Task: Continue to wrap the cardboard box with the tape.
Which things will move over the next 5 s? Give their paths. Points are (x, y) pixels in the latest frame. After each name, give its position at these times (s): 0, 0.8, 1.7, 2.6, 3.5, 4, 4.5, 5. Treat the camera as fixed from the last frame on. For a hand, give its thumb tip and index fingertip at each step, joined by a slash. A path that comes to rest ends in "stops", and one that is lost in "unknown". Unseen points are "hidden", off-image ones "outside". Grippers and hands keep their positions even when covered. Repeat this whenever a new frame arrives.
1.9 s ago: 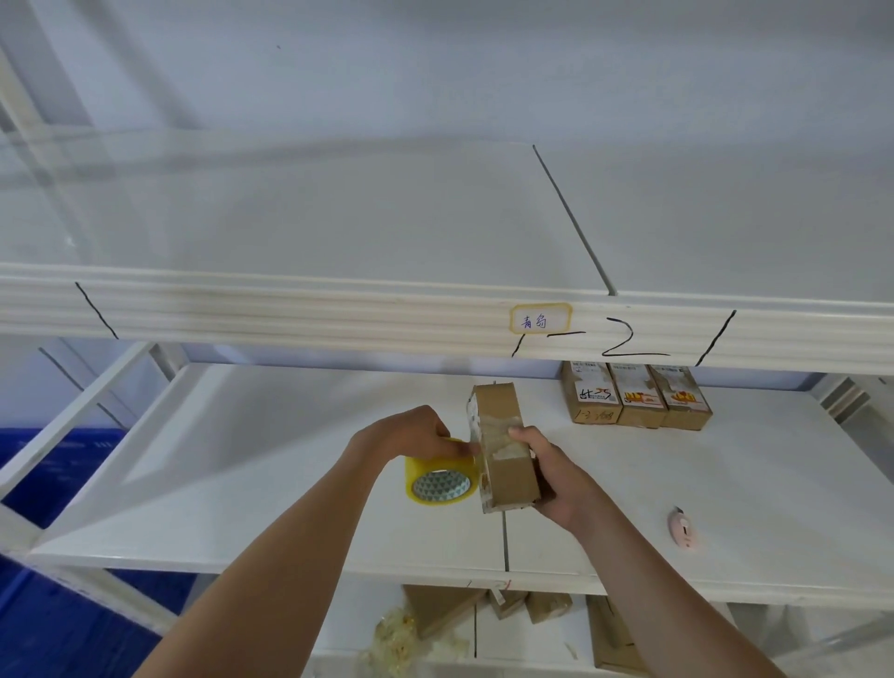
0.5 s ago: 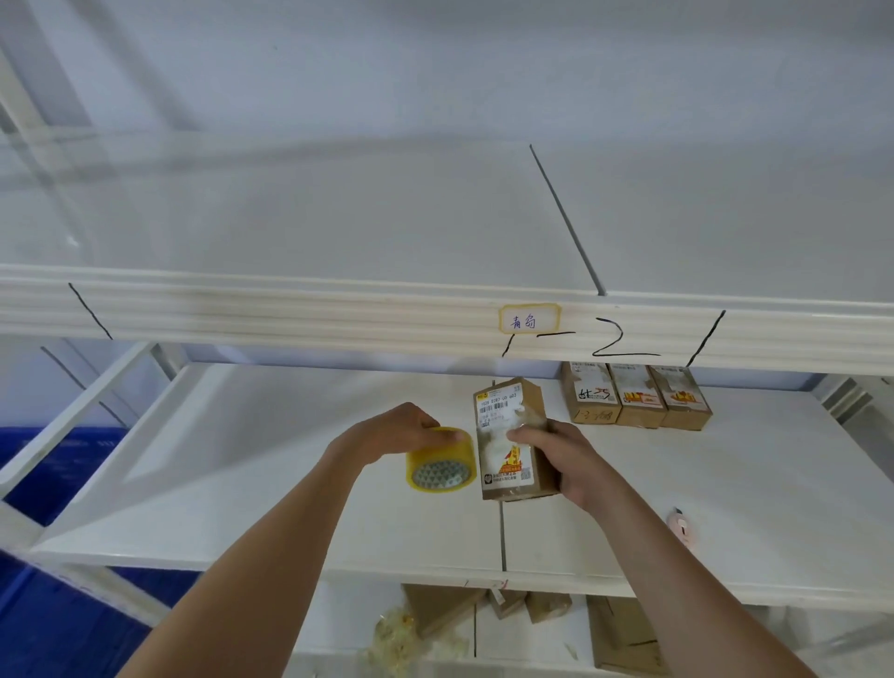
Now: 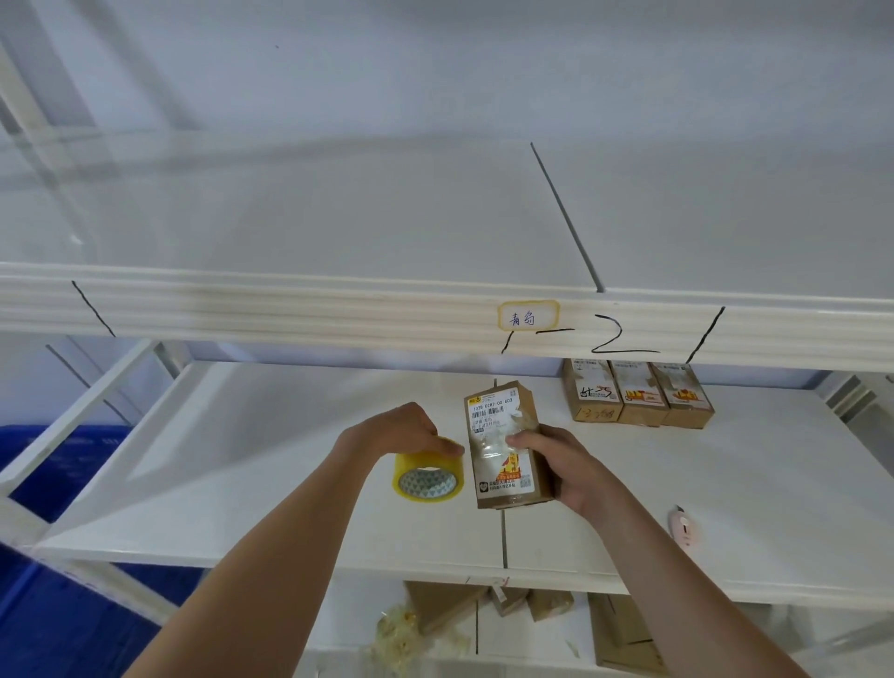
small cardboard box with white label: (507, 445) (503, 452) (504, 456) (502, 453) (495, 459) (492, 450) (492, 451) (504, 446)
yellow roll of packing tape: (427, 472) (432, 469) (439, 470) (432, 477) (413, 488) (436, 475) (431, 472) (444, 466)
left hand: (460, 442)/(425, 452) (468, 444)/(430, 458) (468, 454)/(439, 461) (459, 454)/(435, 465) (444, 461)/(422, 467) (467, 449)/(446, 453) (466, 448)/(446, 451) (466, 448)/(445, 460)
right hand: (505, 443)/(500, 432) (512, 431)/(496, 437) (480, 452)/(509, 441) (492, 448)/(508, 434) (491, 451)/(497, 442) (502, 437)/(482, 433) (463, 457)/(473, 437) (494, 450)/(493, 442)

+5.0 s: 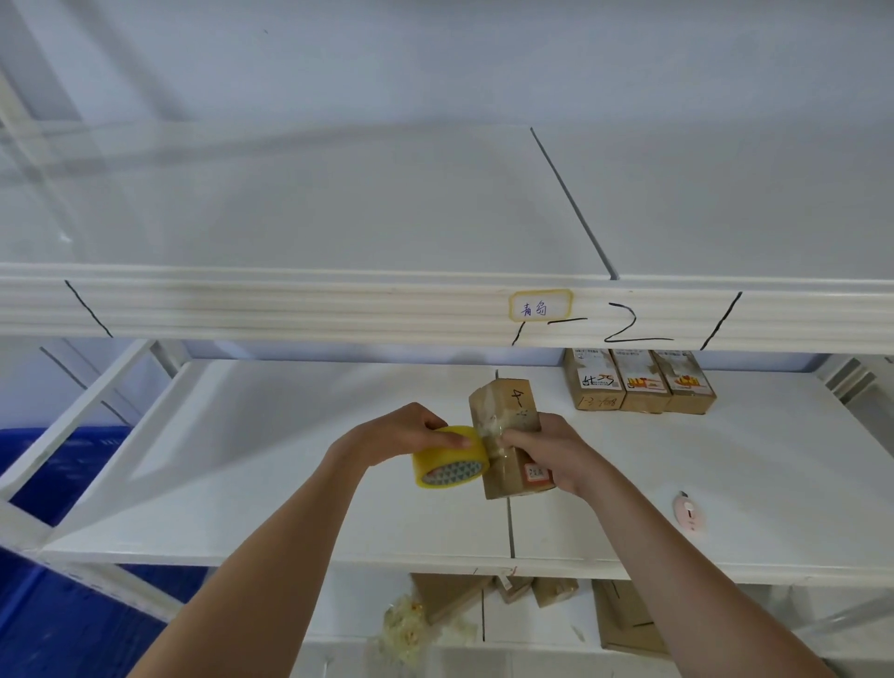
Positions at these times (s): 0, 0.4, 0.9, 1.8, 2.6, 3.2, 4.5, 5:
small cardboard box with white label: (510, 438) (514, 435) (510, 428) (499, 430) (519, 431) (520, 419) (495, 429) (507, 428)
yellow roll of packing tape: (450, 459) (436, 462) (432, 462) (433, 461) (437, 462) (437, 456) (426, 458) (439, 454)
left hand: (471, 440)/(450, 453) (460, 440)/(417, 446) (457, 438)/(423, 448) (467, 434)/(449, 444) (458, 441)/(418, 450) (460, 424)/(416, 436) (467, 432)/(433, 439) (461, 425)/(425, 436)
right hand: (499, 441)/(498, 433) (505, 437)/(504, 430) (510, 427)/(504, 421) (471, 428)/(494, 422) (504, 432)/(524, 416) (510, 419)/(521, 407) (485, 421)/(486, 420) (495, 435)/(504, 416)

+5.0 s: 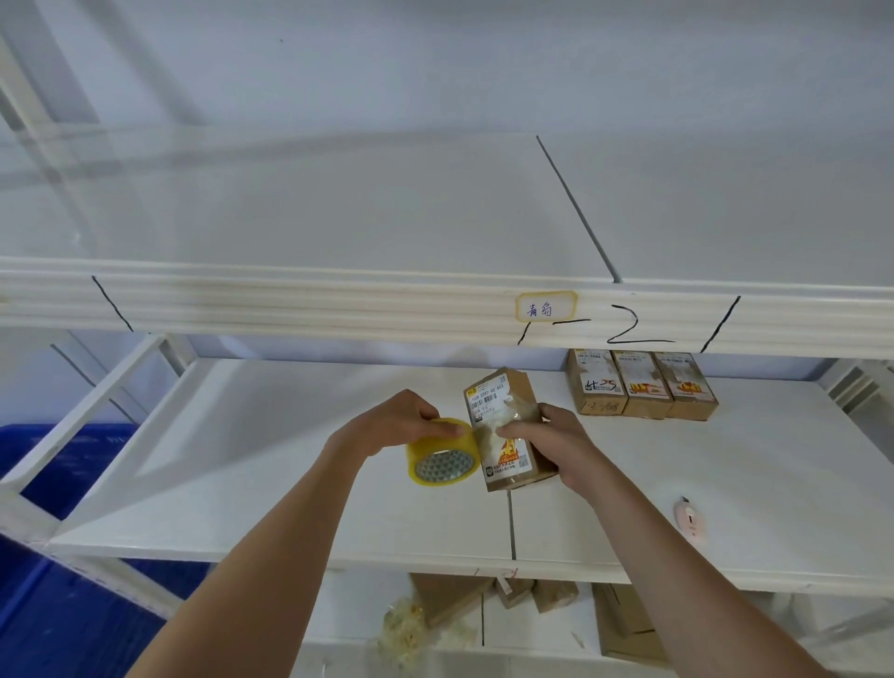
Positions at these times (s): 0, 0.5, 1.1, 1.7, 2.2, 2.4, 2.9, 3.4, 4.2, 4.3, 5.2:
small cardboard box with white label: (510, 429) (512, 421) (511, 418) (500, 422) (495, 441) (507, 444) (522, 435) (510, 426) (503, 440) (509, 442) (521, 484)
yellow roll of packing tape: (443, 454) (434, 455) (440, 460) (440, 446) (439, 459) (451, 459) (444, 457) (433, 456) (431, 469) (437, 468) (435, 493)
left hand: (465, 426)/(429, 436) (458, 427)/(419, 439) (463, 432)/(434, 444) (467, 416)/(451, 432) (478, 432)/(454, 446) (468, 443)/(451, 450) (458, 438)/(426, 446) (460, 433)/(423, 438) (471, 440)/(444, 451) (469, 440)/(440, 455) (462, 471)/(444, 470)
right hand: (499, 436)/(507, 418) (508, 422)/(508, 411) (512, 412)/(498, 407) (510, 397)/(488, 421) (467, 446)/(480, 435) (486, 451)/(492, 437) (509, 436)/(510, 434) (516, 422)/(503, 423) (493, 430)/(491, 434) (500, 433)/(498, 437) (510, 482)/(530, 486)

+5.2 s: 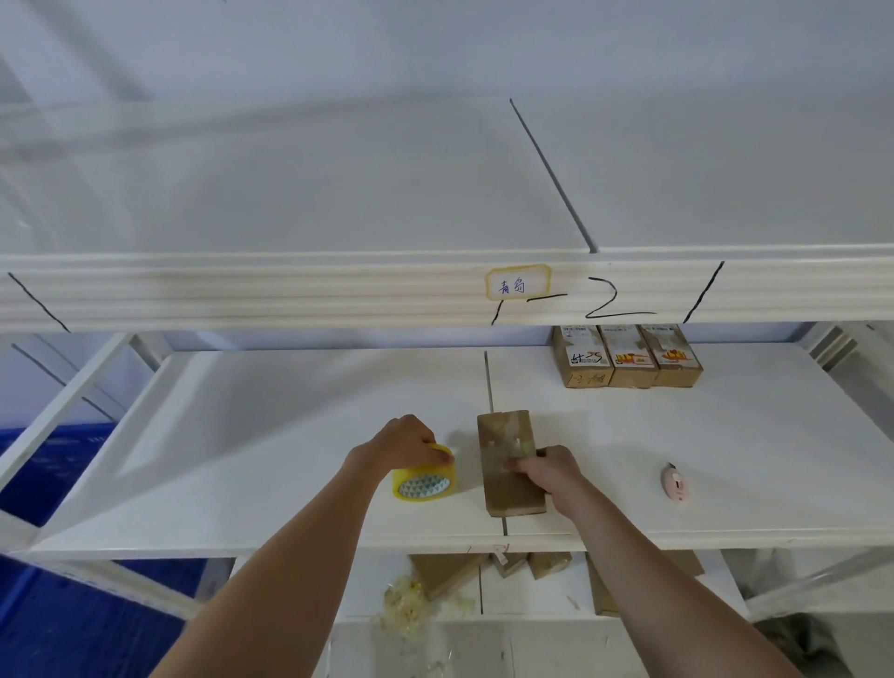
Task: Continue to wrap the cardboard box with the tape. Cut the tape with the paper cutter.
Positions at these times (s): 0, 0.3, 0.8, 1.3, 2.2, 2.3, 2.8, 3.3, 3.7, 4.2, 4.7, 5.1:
small pink paper cutter: (673, 482) (673, 482) hidden hidden (529, 397) (506, 410) (486, 448) (484, 451) (487, 456) (492, 459) (581, 460) (574, 474)
right hand: (498, 461)/(519, 464) (502, 459)/(522, 466) (647, 464)/(674, 473) (662, 488)/(680, 479) (522, 402)/(521, 399) (500, 411)/(507, 404) (481, 448)/(479, 445) (479, 453)/(474, 445) (481, 456)/(474, 452) (489, 456)/(478, 457) (579, 453)/(583, 462) (571, 464)/(598, 483)

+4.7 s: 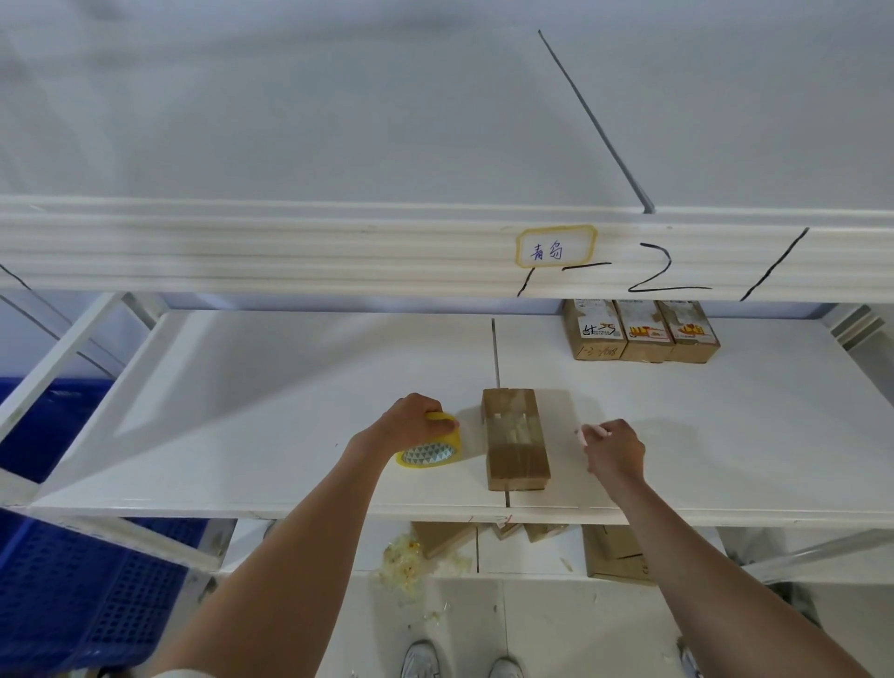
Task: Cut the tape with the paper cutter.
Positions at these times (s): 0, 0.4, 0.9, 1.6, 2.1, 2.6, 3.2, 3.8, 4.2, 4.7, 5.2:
yellow roll of packing tape: (429, 443) (428, 443) (427, 444) (427, 444) (423, 442) (423, 443) (417, 447) (402, 455) (401, 459) (404, 471) (401, 482)
left hand: (450, 423)/(440, 430) (450, 423)/(441, 430) (450, 423)/(452, 416) (451, 421)/(458, 417) (444, 420)/(456, 418) (442, 422)/(453, 418) (427, 421)/(440, 416) (413, 429)/(426, 423) (413, 434)/(422, 426) (416, 451)/(417, 430) (418, 464)/(412, 435)
right hand: (587, 427)/(590, 436) (577, 437)/(604, 457) (484, 409)/(473, 403) (475, 430)/(479, 419) (473, 427)/(474, 414) (465, 426)/(465, 433) (452, 427)/(444, 426) (445, 427)/(443, 417) (417, 430)/(435, 422) (434, 444)/(428, 440) (430, 442)/(415, 444)

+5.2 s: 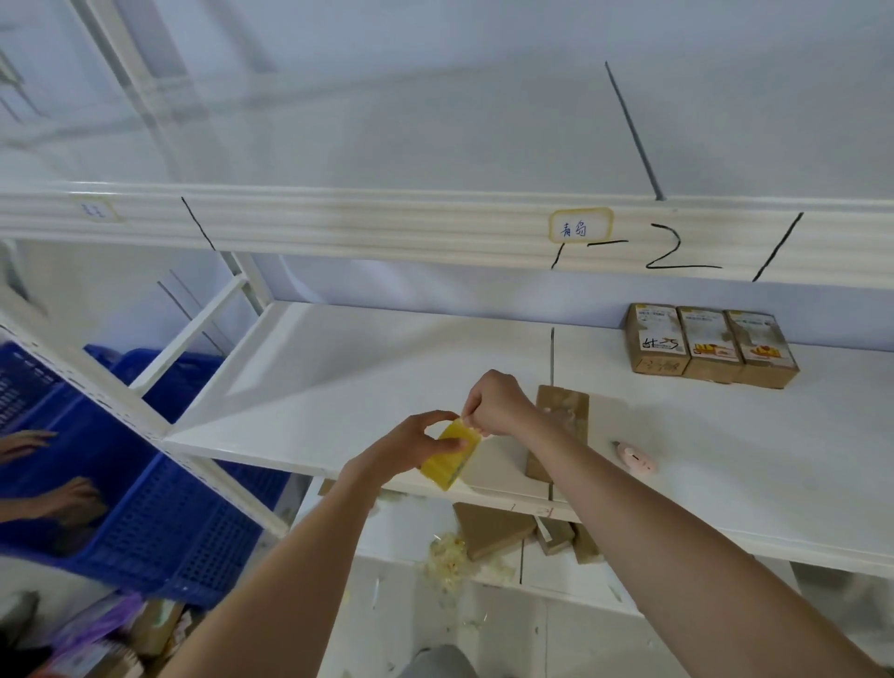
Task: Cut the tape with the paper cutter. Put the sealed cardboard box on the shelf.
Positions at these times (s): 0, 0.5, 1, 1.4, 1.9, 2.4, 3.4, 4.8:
small cardboard box with white label: (559, 433) (559, 433) (559, 433) (559, 433) (559, 433) (559, 433) (557, 434) (482, 364)
yellow roll of packing tape: (450, 454) (397, 496) (372, 526) (374, 520) stops
left hand: (467, 441)/(464, 416) (423, 452)/(419, 455) (386, 488)/(382, 502) (385, 489)/(384, 500) (386, 492)/(383, 502) (391, 443)/(377, 465) (536, 426)/(530, 431) (504, 358)/(496, 364)
right hand: (480, 424)/(466, 424) (430, 432)/(423, 436) (400, 455)/(391, 439) (402, 452)/(387, 452) (393, 456)/(405, 442) (457, 401)/(458, 406) (552, 431)/(583, 428) (485, 397)/(494, 368)

